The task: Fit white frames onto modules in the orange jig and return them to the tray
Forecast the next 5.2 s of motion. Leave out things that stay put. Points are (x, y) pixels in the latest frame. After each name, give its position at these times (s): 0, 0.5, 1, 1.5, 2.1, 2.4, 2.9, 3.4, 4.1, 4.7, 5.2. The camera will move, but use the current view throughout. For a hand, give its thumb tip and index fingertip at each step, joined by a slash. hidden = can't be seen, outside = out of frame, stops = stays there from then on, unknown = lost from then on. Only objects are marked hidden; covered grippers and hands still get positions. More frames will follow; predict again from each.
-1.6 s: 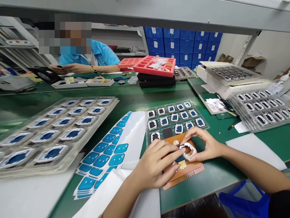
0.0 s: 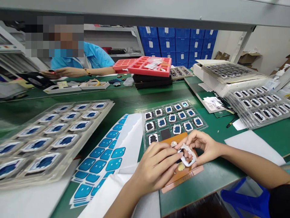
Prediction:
white plastic frame: (188, 156) (184, 144) (183, 143) (182, 144) (179, 152) (177, 153) (177, 153) (177, 153) (187, 142) (189, 137) (183, 153)
blue-filmed module: (178, 156) (178, 156) (178, 156) (178, 156) (178, 156) (178, 156) (178, 156) (177, 154) (187, 142) (189, 137) (182, 154)
left hand: (173, 161)/(182, 156) (168, 152)/(169, 155) (174, 160)/(177, 148) (174, 155)/(176, 145) (178, 163)/(175, 147) (179, 164)/(175, 146) (179, 164)/(175, 147) (178, 163)/(178, 144) (176, 165)/(183, 145) (176, 164)/(181, 144) (181, 161)/(179, 143)
right hand: (195, 173)/(188, 147) (186, 153)/(175, 135) (185, 151)/(177, 135) (186, 152)/(183, 143) (184, 162)/(179, 152) (182, 161)/(178, 153) (182, 162)/(177, 153) (182, 161)/(181, 151) (192, 148)/(182, 135) (195, 137)/(183, 132) (189, 161)/(179, 146)

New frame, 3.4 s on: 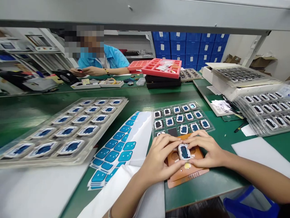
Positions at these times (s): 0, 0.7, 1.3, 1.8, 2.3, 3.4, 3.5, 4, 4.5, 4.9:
white plastic frame: (184, 152) (195, 142) (196, 137) (191, 152) (188, 152) (192, 157) (192, 157) (193, 158) (193, 158) (195, 161)
blue-filmed module: (184, 153) (194, 142) (197, 137) (190, 153) (189, 153) (194, 158) (194, 158) (195, 158) (195, 159) (196, 161)
left hand: (185, 162)/(186, 143) (182, 163)/(191, 144) (183, 162)/(189, 143) (188, 160)/(187, 142) (186, 162)/(189, 143) (190, 168)/(193, 148) (191, 168)/(193, 148) (191, 168)/(194, 149) (192, 170)/(194, 150) (193, 172)/(197, 152)
right hand: (189, 160)/(188, 151) (200, 148)/(190, 135) (203, 137)/(191, 132) (196, 160)/(187, 145) (193, 148)/(183, 148) (192, 150)/(183, 152) (192, 151)/(183, 152) (192, 152)/(184, 152) (192, 154)/(185, 153) (190, 158)/(187, 155)

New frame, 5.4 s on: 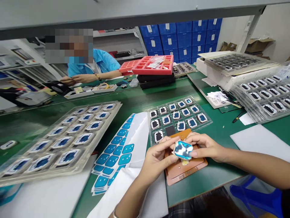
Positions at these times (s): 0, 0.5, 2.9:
left hand: (178, 157)/(180, 138) (177, 154)/(179, 136) (132, 134)/(129, 128)
right hand: (188, 156)/(183, 151) (188, 150)/(187, 160) (187, 150)/(188, 150)

